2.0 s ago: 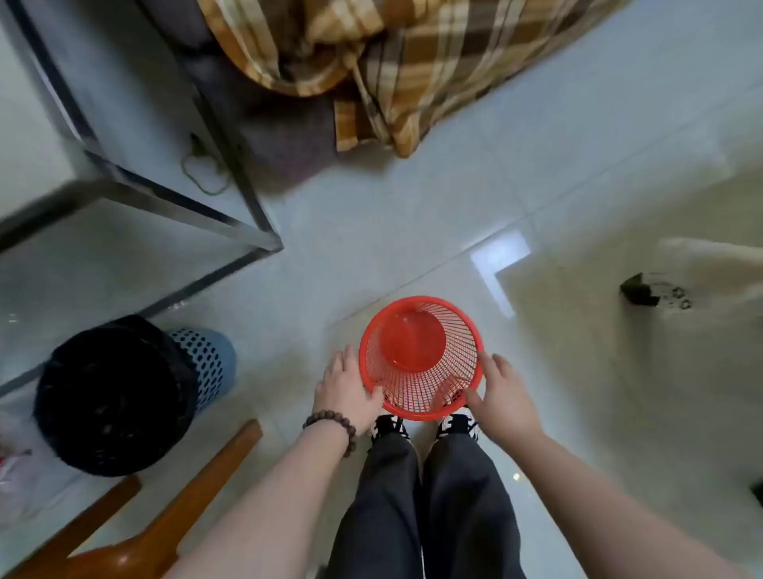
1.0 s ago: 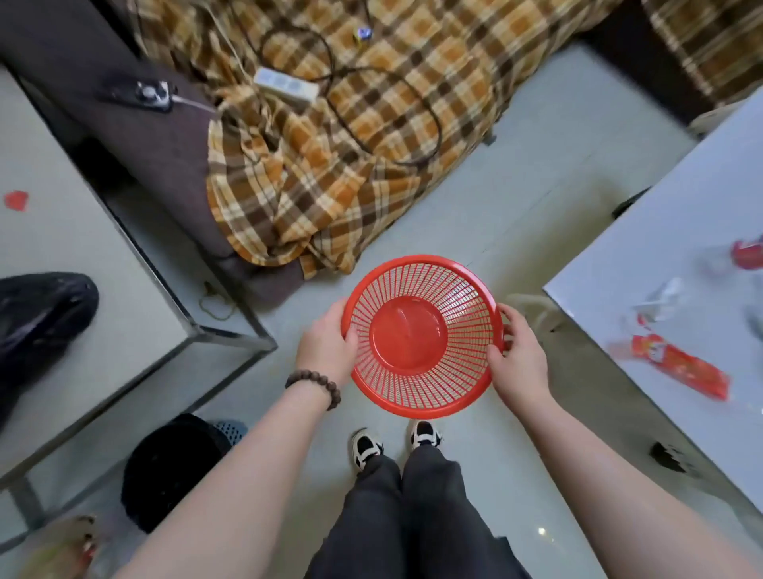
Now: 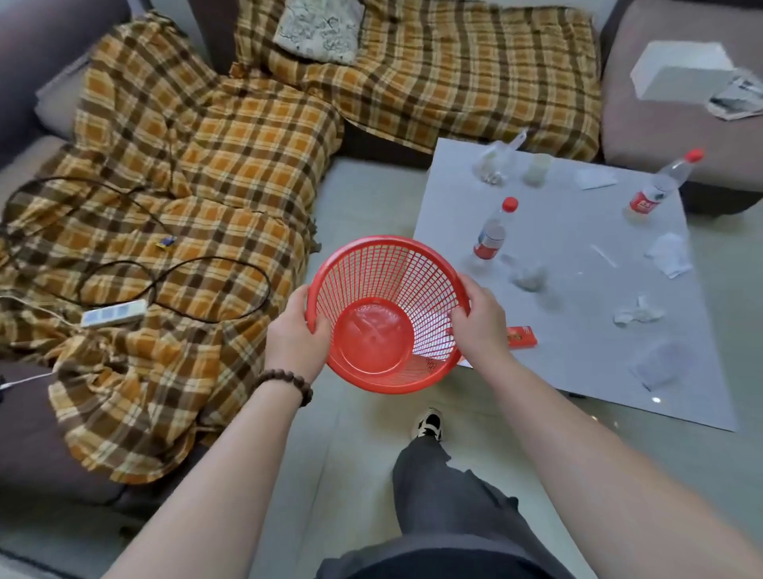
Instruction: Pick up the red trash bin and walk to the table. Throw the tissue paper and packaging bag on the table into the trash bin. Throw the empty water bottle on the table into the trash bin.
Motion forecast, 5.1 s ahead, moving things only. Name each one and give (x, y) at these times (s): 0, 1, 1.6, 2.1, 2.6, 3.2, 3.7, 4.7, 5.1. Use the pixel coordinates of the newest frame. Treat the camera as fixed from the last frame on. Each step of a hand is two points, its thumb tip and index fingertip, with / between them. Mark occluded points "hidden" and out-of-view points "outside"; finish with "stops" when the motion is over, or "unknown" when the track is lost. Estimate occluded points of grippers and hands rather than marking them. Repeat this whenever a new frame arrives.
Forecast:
red mesh trash bin: (386, 314) (393, 242) (389, 238) (422, 231) (426, 248) (427, 255) (426, 249) (440, 231) (429, 231)
small crumpled white tissue: (457, 306) (465, 293) (467, 257) (412, 225) (425, 252) (436, 265) (430, 253) (442, 232) (428, 233)
red snack wrapper: (517, 338) (517, 338) (517, 338) (517, 338) (493, 339) (481, 349) (487, 292) (419, 254) (403, 253)
left hand: (321, 311)/(312, 283) (361, 222)/(363, 203) (356, 217)/(359, 199) (381, 205)/(388, 190) (394, 223)/(398, 208) (396, 232)/(399, 215) (391, 228)/(392, 211) (400, 212)/(399, 199) (390, 212)/(388, 200)
right hand: (461, 304)/(453, 270) (463, 305)/(468, 292) (469, 267)/(465, 263) (415, 249)/(421, 227) (483, 315)/(507, 307) (487, 337)/(492, 326) (506, 268)/(508, 261) (483, 209)/(496, 195) (502, 217)/(506, 201)

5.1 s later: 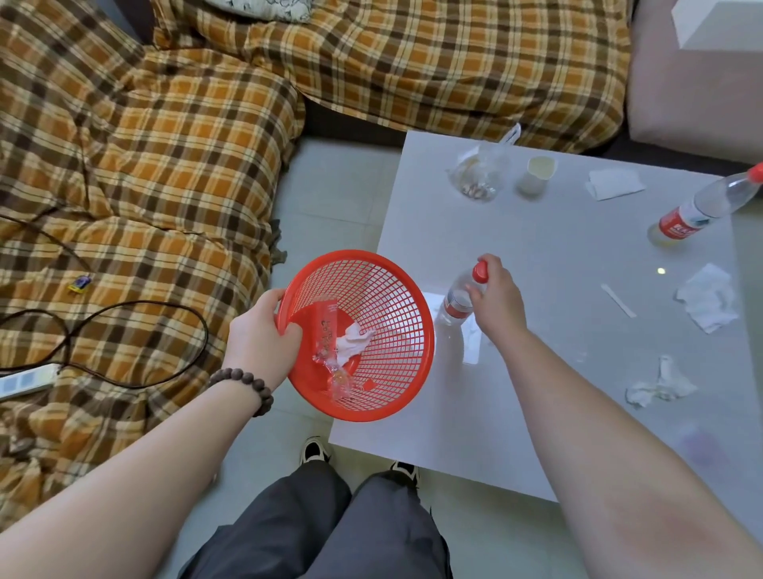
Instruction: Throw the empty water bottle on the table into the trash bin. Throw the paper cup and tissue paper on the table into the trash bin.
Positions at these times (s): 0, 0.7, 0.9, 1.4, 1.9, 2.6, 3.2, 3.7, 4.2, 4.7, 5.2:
red mesh trash bin: (355, 335) (339, 337) (347, 339) (332, 328) (400, 297) (425, 293) (413, 272) (257, 277) (108, 239) (236, 106) outside
red snack wrapper: (329, 349) (320, 378) (307, 380) (296, 365) (387, 329) (424, 322) (377, 316) (218, 323) hidden hidden hidden
red-capped water bottle: (461, 296) (345, 318) (334, 322) (348, 320) (409, 300) (426, 294) (411, 269) (281, 272) (159, 242) (271, 126) (392, 16)
crumpled translucent plastic bag: (512, 335) (512, 335) (512, 335) (512, 335) (512, 335) (511, 307) (406, 300) (264, 308) (107, 270) (232, 134) (365, 3)
left hand: (291, 316)/(293, 291) (269, 321)/(273, 293) (270, 319)/(275, 283) (271, 304)/(275, 276) (345, 286)/(339, 266) (376, 295)/(366, 280) (343, 283)/(343, 270) (180, 291)/(177, 276) (32, 246)/(25, 235) (178, 104)/(180, 93) outside
right hand: (473, 285)/(479, 259) (357, 323)/(369, 279) (336, 325)/(355, 289) (380, 320)/(425, 282) (511, 340)/(532, 317) (538, 327)/(523, 316) (421, 292)/(409, 266) (322, 300)/(339, 248) (176, 264)/(202, 216) (283, 135)/(308, 99) (413, 32)/outside

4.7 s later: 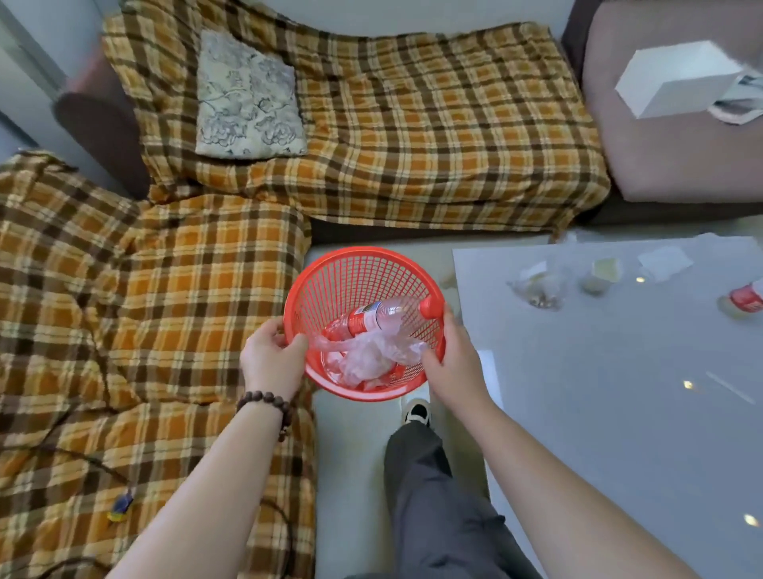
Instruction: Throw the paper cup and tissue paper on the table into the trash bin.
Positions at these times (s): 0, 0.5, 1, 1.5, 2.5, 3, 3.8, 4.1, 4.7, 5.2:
red mesh trash bin: (365, 324) (454, 158) (515, 94) (551, 73) (724, 152) (711, 191) (724, 193) (759, 163) outside (736, 162)
red snack wrapper: hidden hidden hidden hidden (669, 153) (665, 181) (680, 179) hidden hidden hidden
red-capped water bottle: (379, 318) (463, 155) (524, 90) (558, 72) (725, 160) (712, 200) (726, 199) (741, 189) outside (734, 179)
crumpled translucent plastic bag: (367, 356) (446, 181) (498, 105) (532, 81) (694, 148) (690, 181) (704, 180) (740, 148) (739, 144) (708, 154)
clear plastic bag with scraps: (540, 285) (540, 285) (540, 285) (540, 285) (540, 285) (540, 285) (682, 253) outside outside (736, 154)
left hand: (300, 337)/(306, 329) (406, 151)/(409, 143) (475, 79)/(482, 70) (522, 52)/(529, 46) (728, 112)/(735, 119) (743, 155)/(748, 162) (760, 161)/outside outside outside (755, 126)/(755, 135)
right hand: (418, 340)/(437, 297) (495, 194)/(520, 158) (537, 138)/(575, 113) (559, 112)/(603, 100) (697, 183)/(730, 205) (575, 252)/(571, 287) (657, 235)/(670, 244) (757, 160)/outside (760, 156)/outside (607, 253)/(630, 276)

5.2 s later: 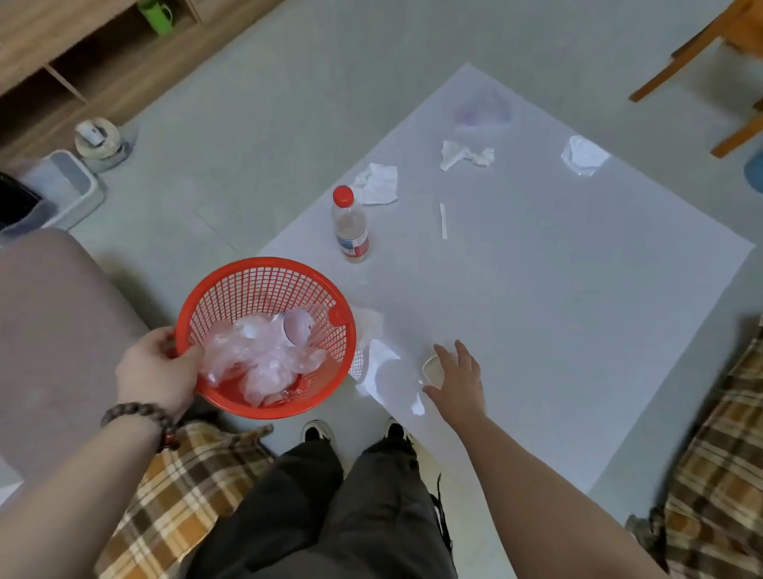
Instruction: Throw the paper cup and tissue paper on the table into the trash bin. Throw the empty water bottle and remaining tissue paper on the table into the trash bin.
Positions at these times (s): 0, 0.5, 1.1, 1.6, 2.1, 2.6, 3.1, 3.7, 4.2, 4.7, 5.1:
red mesh trash bin: (266, 338) (256, 326) (239, 323) (184, 338) (213, 339) (212, 326) (189, 277) (133, 210) (106, 99) (212, 46) (295, 23)
red-capped water bottle: (296, 326) (280, 313) (261, 304) (207, 325) (234, 319) (233, 307) (247, 241) (168, 192) (131, 87) (232, 41) (310, 29)
crumpled translucent plastic bag: (272, 376) (261, 365) (234, 361) (212, 358) (246, 347) (245, 334) (213, 287) (173, 226) (126, 119) (212, 63) (283, 46)
clear plastic bag with scraps: (243, 344) (226, 339) (184, 336) (151, 352) (184, 348) (180, 341) (140, 311) (99, 241) (63, 108) (176, 33) (266, 2)
paper cup: (435, 370) (386, 305) (230, 355) (181, 373) (217, 366) (217, 356) (188, 314) (144, 247) (98, 129) (192, 66) (269, 42)
folded white tissue: (367, 328) (367, 328) (346, 326) (329, 325) (352, 329) (335, 311) (186, 280) (173, 231) (164, 139) (259, 97) (340, 80)
left hand: (202, 351)/(203, 342) (188, 349)/(189, 335) (153, 340)/(153, 322) (116, 348)/(116, 344) (157, 364)/(152, 350) (153, 358)/(150, 341) (112, 314)/(104, 295) (65, 225)/(61, 219) (45, 78)/(46, 81) (179, 14)/(174, 12) outside
right hand: (427, 384)/(436, 345) (383, 318)/(389, 281) (232, 376)/(203, 326) (269, 331)/(279, 301) (345, 337)/(335, 308) (329, 299)/(323, 293) (168, 269)/(153, 251) (164, 198)/(191, 179) (163, 121)/(182, 95) (250, 87)/(279, 68) (312, 71)/(348, 84)

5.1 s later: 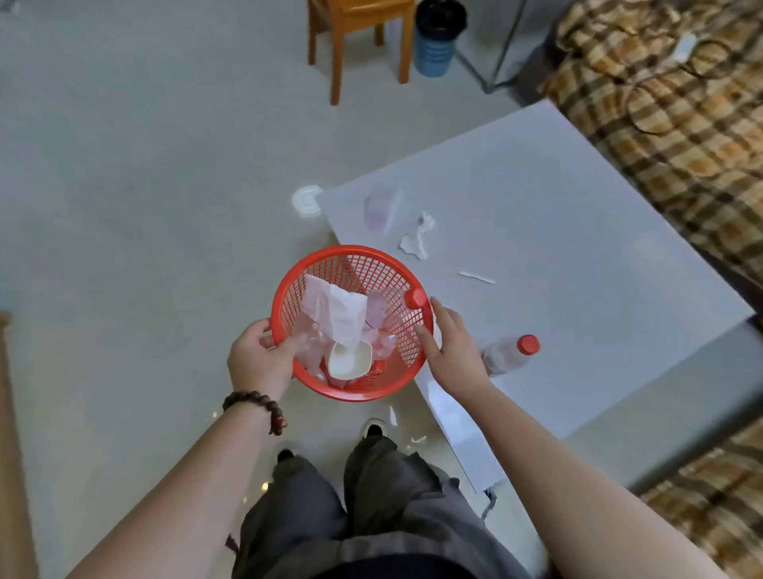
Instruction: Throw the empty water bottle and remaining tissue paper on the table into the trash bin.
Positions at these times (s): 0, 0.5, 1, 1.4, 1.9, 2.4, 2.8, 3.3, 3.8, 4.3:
red mesh trash bin: (352, 322) (356, 275) (315, 222) (305, 200) (325, 195) (327, 193) (326, 194) (341, 162) (337, 141) (296, 126)
red-capped water bottle: (381, 308) (387, 274) (343, 222) (318, 224) (346, 214) (358, 209) (357, 215) (366, 174) (376, 153) (326, 137)
crumpled translucent plastic bag: (383, 344) (377, 306) (329, 251) hidden hidden hidden hidden hidden hidden hidden
clear plastic bag with scraps: (310, 345) (316, 282) (274, 226) (281, 216) (287, 204) (293, 194) (297, 197) (307, 160) hidden hidden
paper cup: (349, 359) (343, 307) (298, 251) (275, 231) (299, 226) (318, 225) (317, 225) (330, 187) (312, 171) (295, 156)
folded white tissue: (334, 310) (345, 260) (303, 207) (286, 192) (306, 194) (320, 195) (321, 198) (332, 161) (311, 127) (277, 109)
red-capped water bottle: (505, 355) (494, 359) (446, 214) (346, 190) (355, 195) (355, 181) (352, 187) (365, 156) (362, 133) (316, 121)
wide wrinkled white tissue: (428, 325) (428, 325) (428, 325) (426, 321) (423, 315) (421, 310) (414, 314) (393, 169) (319, 146) (288, 138)
left hand: (301, 330)/(293, 328) (309, 262)/(304, 259) (275, 205)/(269, 205) (260, 182)/(263, 174) (282, 174)/(284, 164) (283, 177)/(289, 166) (287, 172)/(290, 160) (303, 146)/(308, 130) (303, 121)/(296, 121) (263, 111)/(260, 104)
right hand: (417, 324)/(431, 297) (508, 358)/(515, 344) (459, 218)/(477, 190) (342, 180)/(356, 161) (384, 197)/(413, 181) (416, 315)/(432, 305) (429, 322)/(425, 317) (403, 170)/(400, 166) (339, 137)/(333, 123) (385, 221)/(397, 201)

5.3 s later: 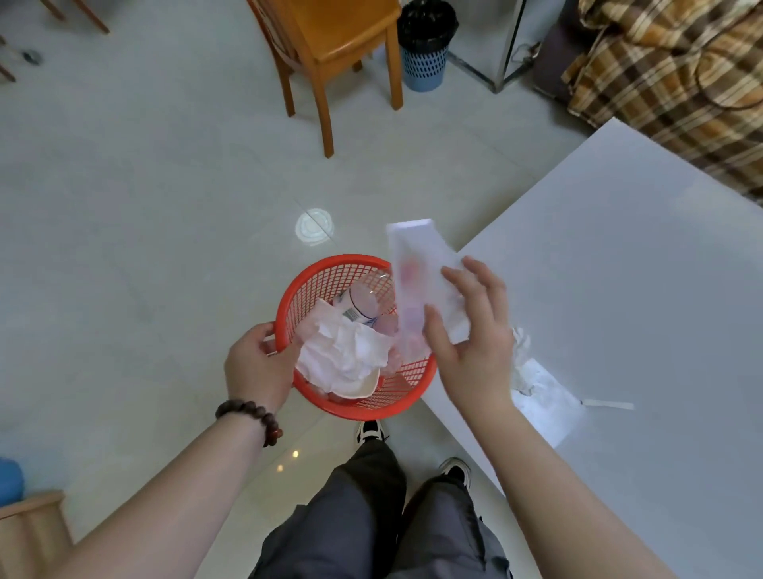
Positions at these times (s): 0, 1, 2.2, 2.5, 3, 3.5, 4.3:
red mesh trash bin: (356, 337) (406, 350) (466, 349) (485, 351) (494, 352) (495, 362) (529, 372)
red-capped water bottle: (391, 328) (443, 360) (507, 356) (526, 362) (532, 364) (532, 375) (576, 385)
paper cup: (360, 384) (401, 401) (458, 405) (469, 402) (487, 398) (483, 405) (509, 426)
red-capped water bottle: (364, 297) (428, 308) (489, 305) (512, 308) (523, 317) (527, 326) (573, 326)
wide wrinkled white tissue: (341, 349) (404, 385) hidden hidden hidden hidden hidden
flat translucent plastic pouch: (421, 277) (376, 350) (430, 349) (449, 348) (464, 347) (464, 353) (487, 356)
twisted white tissue: (521, 358) hidden (507, 388) (513, 405) (527, 402) (526, 416) (569, 440)
thin white paper strip: (608, 405) (608, 405) (608, 405) (608, 405) (593, 403) (603, 384) hidden
left hand: (315, 320)/(300, 333) (345, 357)/(348, 343) (403, 353)/(405, 342) (420, 353)/(424, 339) (441, 349)/(454, 330) (436, 356)/(450, 341) (449, 363)/(461, 349)
right hand: (433, 306)/(446, 273) (510, 357)/(520, 329) (504, 389)/(503, 367) (552, 406)/(576, 369) (610, 421)/(601, 396) (619, 399)/(609, 392) (623, 378)/(646, 348)

